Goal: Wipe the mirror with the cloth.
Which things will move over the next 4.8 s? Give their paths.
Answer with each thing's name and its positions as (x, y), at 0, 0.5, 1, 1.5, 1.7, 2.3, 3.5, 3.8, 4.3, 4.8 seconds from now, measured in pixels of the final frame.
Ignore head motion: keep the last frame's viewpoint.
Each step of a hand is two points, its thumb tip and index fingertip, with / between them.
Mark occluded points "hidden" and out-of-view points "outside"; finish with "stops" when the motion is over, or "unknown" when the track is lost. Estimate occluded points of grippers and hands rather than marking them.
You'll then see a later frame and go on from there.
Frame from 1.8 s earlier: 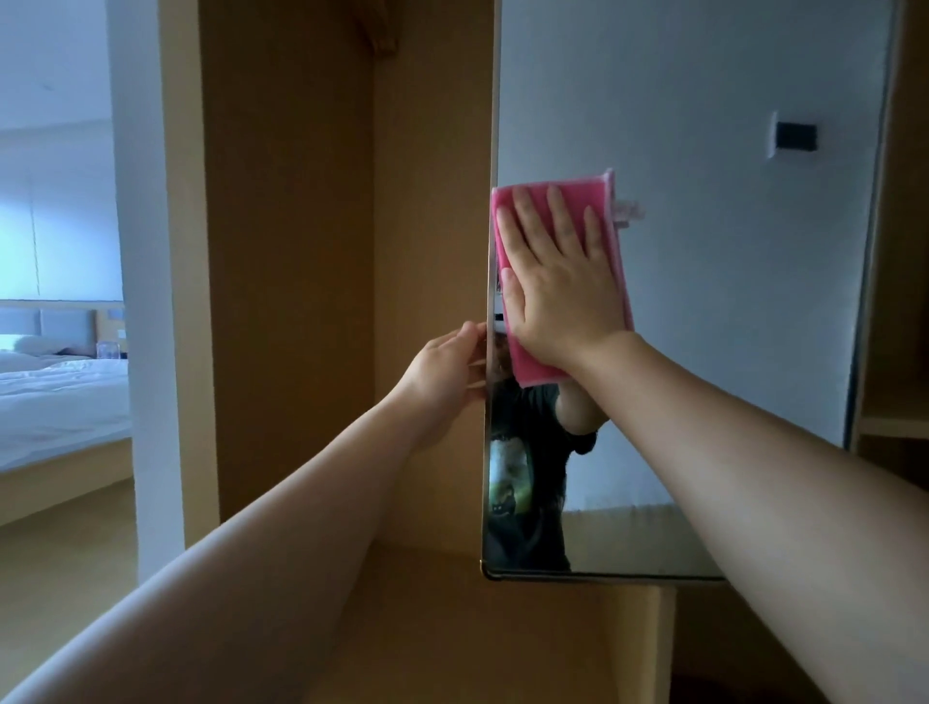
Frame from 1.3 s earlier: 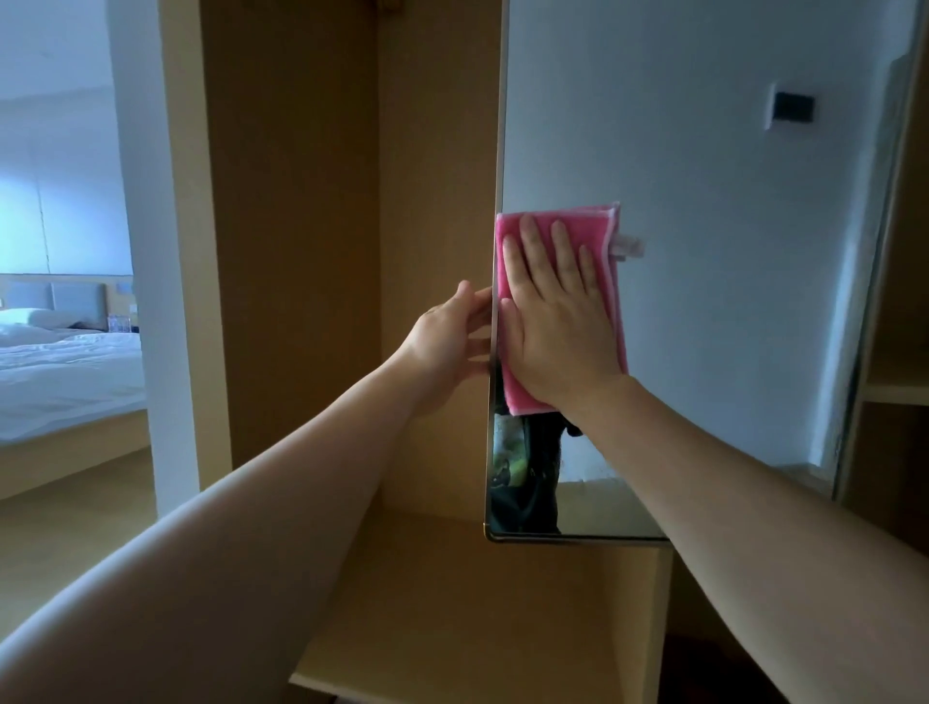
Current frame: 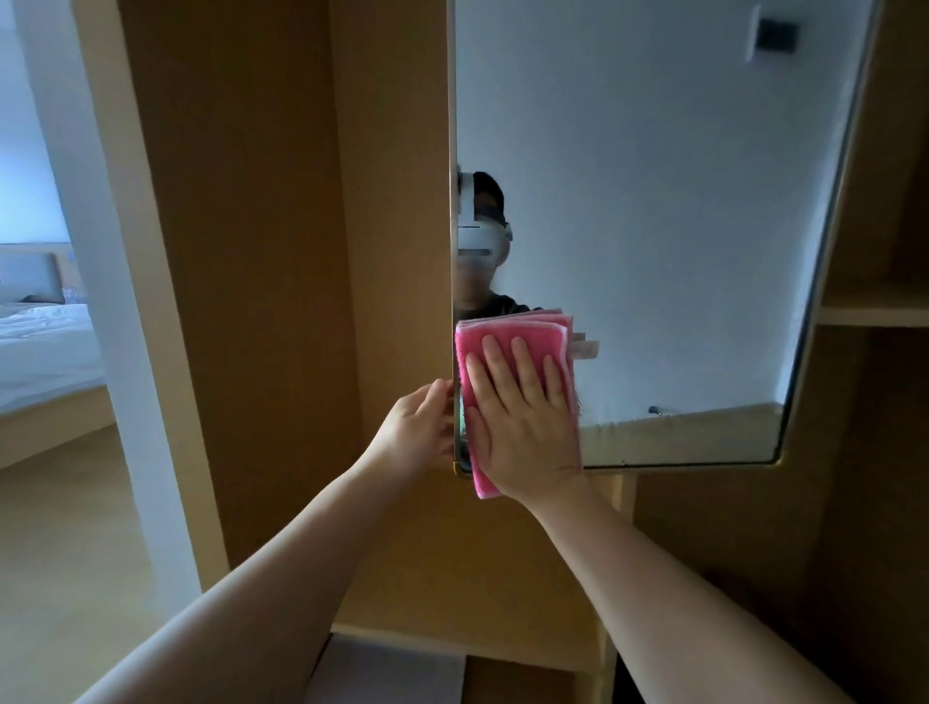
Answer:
pink cleaning cloth: (518, 404) (552, 403) (608, 404) (681, 404) (702, 404) (760, 404) outside outside outside outside
left hand: (444, 381)/(474, 399) (453, 382)/(477, 405) (452, 385)/(474, 407) (450, 382)/(473, 406) (450, 382)/(474, 398) (451, 380)/(474, 404) (768, 3)/outside outside outside outside
right hand: (465, 406)/(473, 346) (509, 403)/(512, 348) (569, 403)/(571, 348) (641, 399)/(652, 341) (662, 395)/(676, 338) (729, 391)/(764, 343) outside outside outside unknown

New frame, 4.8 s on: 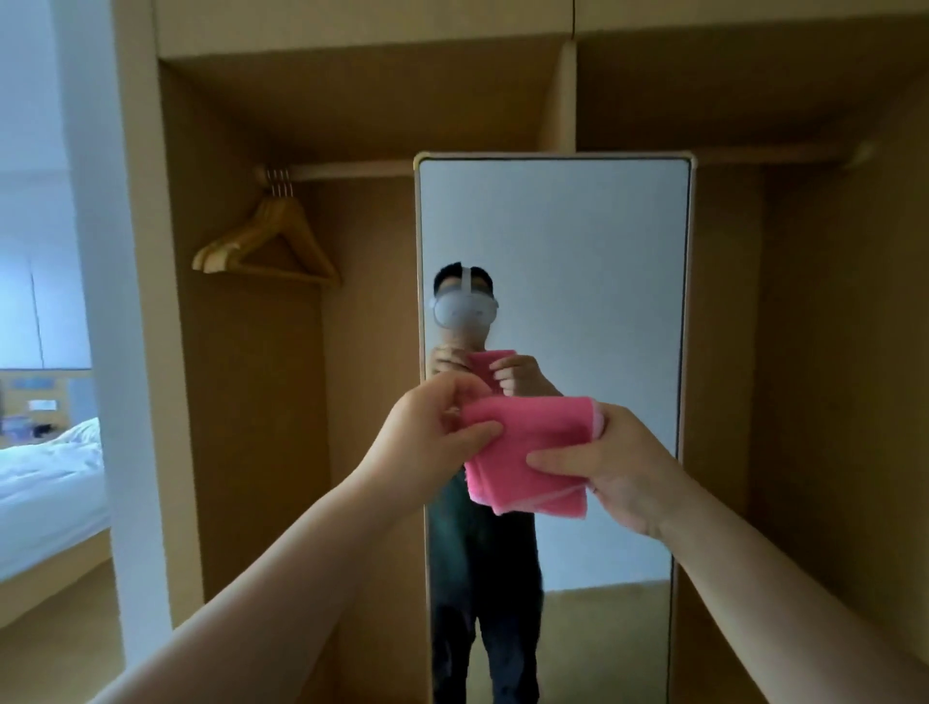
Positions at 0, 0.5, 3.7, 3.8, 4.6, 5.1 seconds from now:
pink cleaning cloth: (530, 453) (496, 298) (670, 152) (675, 153) (710, 211) (712, 239)
left hand: (496, 427)/(497, 398) (463, 278)/(460, 263) (415, 265)/(426, 238) (415, 266)/(426, 240) (418, 280)/(423, 283) (426, 295)/(444, 294)
right hand: (532, 472)/(523, 418) (508, 314)/(478, 286) (682, 169)/(640, 154) (691, 173)/(647, 155) (692, 230)/(682, 198) (687, 250)/(675, 235)

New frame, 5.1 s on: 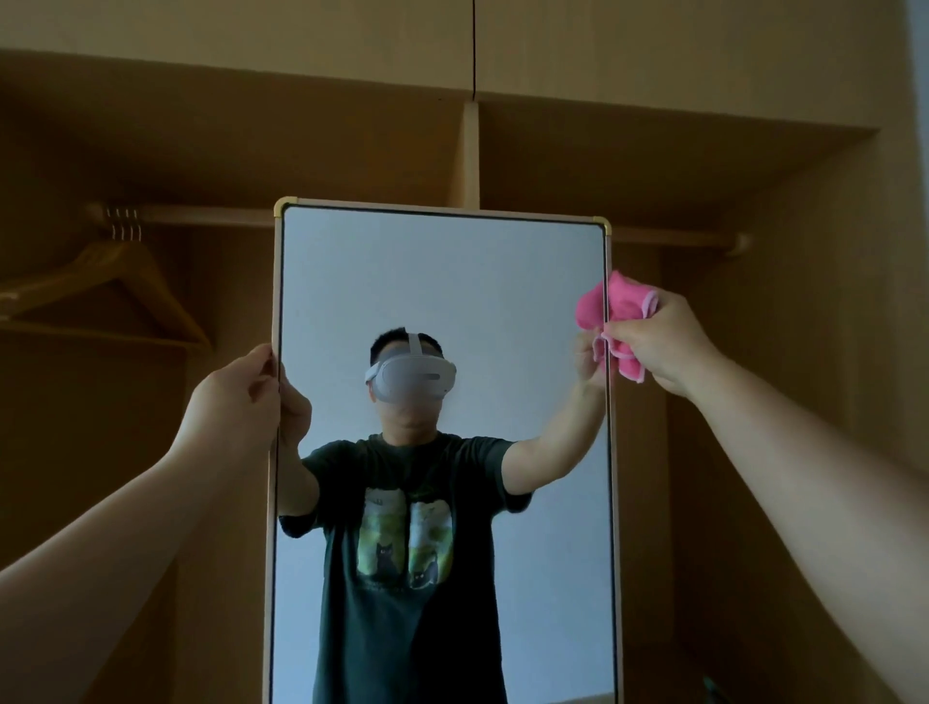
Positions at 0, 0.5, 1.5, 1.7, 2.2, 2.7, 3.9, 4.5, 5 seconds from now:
pink cleaning cloth: (630, 316) (631, 358) (629, 446) (630, 465) (632, 518) (636, 576) outside outside outside
left hand: (283, 374)/(305, 374) (264, 402)/(281, 399) (272, 497)/(293, 485) (268, 526)/(291, 508) (283, 564)/(295, 550) (256, 670)/(298, 613) outside outside outside
right hand: (604, 327)/(591, 310) (613, 378)/(601, 333) (608, 468)/(603, 418) (616, 486)/(612, 430) (611, 540)/(620, 477) (609, 603)/(623, 533) outside/(620, 655) outside outside

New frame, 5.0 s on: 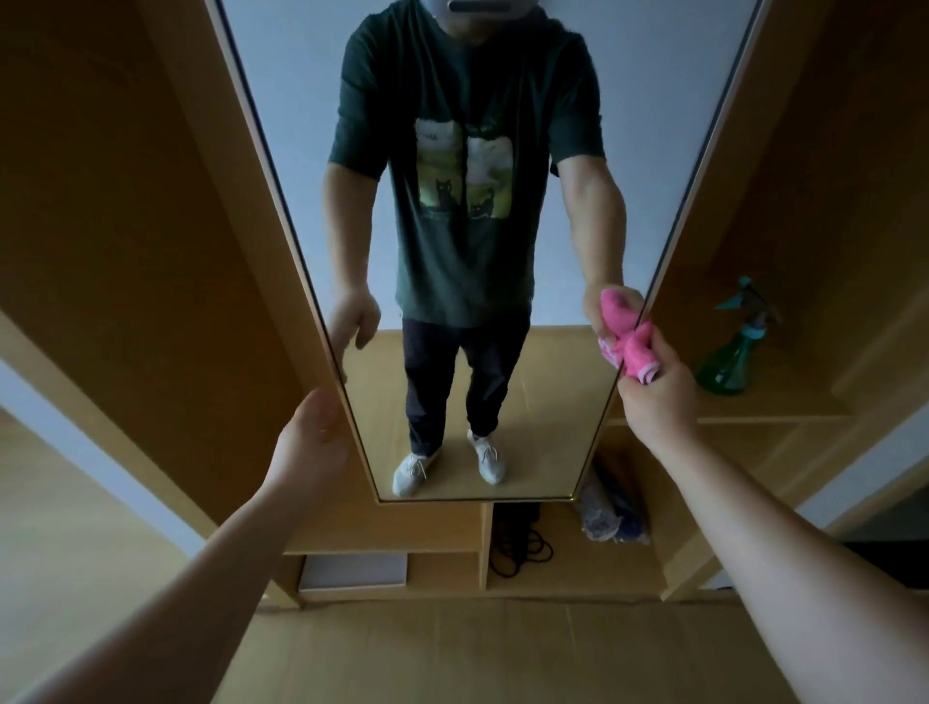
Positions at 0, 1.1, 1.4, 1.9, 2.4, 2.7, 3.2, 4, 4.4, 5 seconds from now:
pink cleaning cloth: (639, 354) (608, 431) (602, 447) (594, 477) (589, 486) (586, 492) (581, 526) (432, 292) outside hidden
left hand: (337, 438)/(340, 391) (386, 573)/(411, 546) (380, 575)/(395, 548) (379, 529)/(378, 482) (377, 534)/(374, 486) (376, 535)/(373, 488) (384, 539)/(385, 514) (396, 302)/(396, 276) outside unknown
right hand: (624, 379)/(638, 322) (600, 453)/(608, 406) (595, 468)/(598, 426) (583, 498)/(590, 454) (577, 506)/(583, 463) (575, 510)/(576, 474) (578, 537)/(577, 523) (434, 289)/(428, 248) outside unknown

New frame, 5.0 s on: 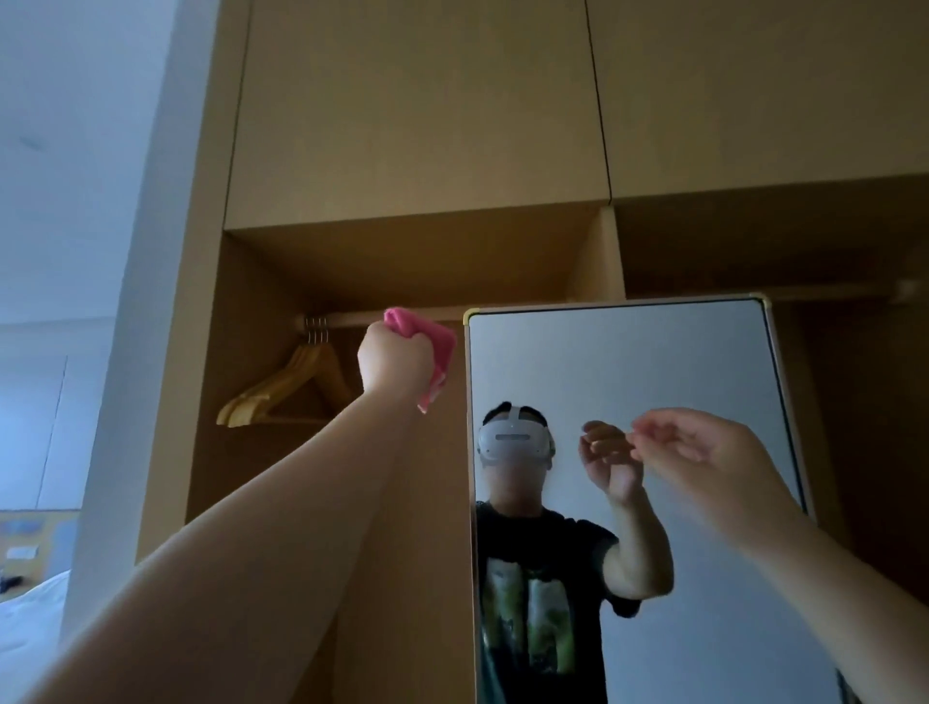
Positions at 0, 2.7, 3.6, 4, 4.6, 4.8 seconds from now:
pink cleaning cloth: (424, 348) (472, 517) (485, 598) (486, 635) outside outside
left hand: (404, 347)/(417, 344) (481, 518)/(481, 494) (490, 578)/(519, 581) (490, 626)/(527, 617) (496, 702)/(548, 697) outside
right hand: (637, 437)/(627, 438) (787, 569)/(797, 578) (793, 641)/(793, 635) (796, 668)/(796, 656) outside outside

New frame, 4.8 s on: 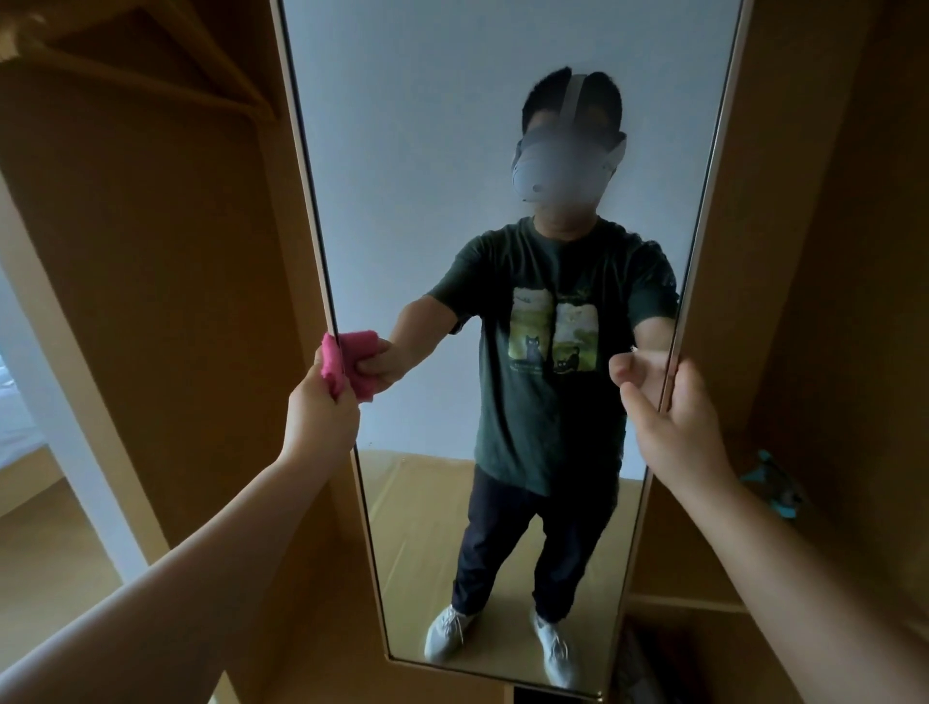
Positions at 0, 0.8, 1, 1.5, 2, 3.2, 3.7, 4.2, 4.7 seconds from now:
pink cleaning cloth: (332, 366) (343, 420) (344, 432) (350, 460) (354, 489) (367, 570) (371, 587) (376, 611) (380, 633)
left hand: (339, 377)/(360, 353) (348, 432)/(350, 402) (351, 442)/(355, 417) (357, 472)/(373, 452) (361, 493)/(366, 469) (372, 583)/(369, 543) (376, 599)/(373, 561) (381, 626)/(381, 585) (388, 643)/(388, 608)
right hand: (627, 386)/(624, 368) (619, 436)/(621, 413) (620, 460)/(616, 426) (616, 539)/(653, 493) (607, 580)/(644, 534) (604, 677)/(630, 626) (602, 697)/(621, 642) outside/(620, 669) outside/(609, 685)

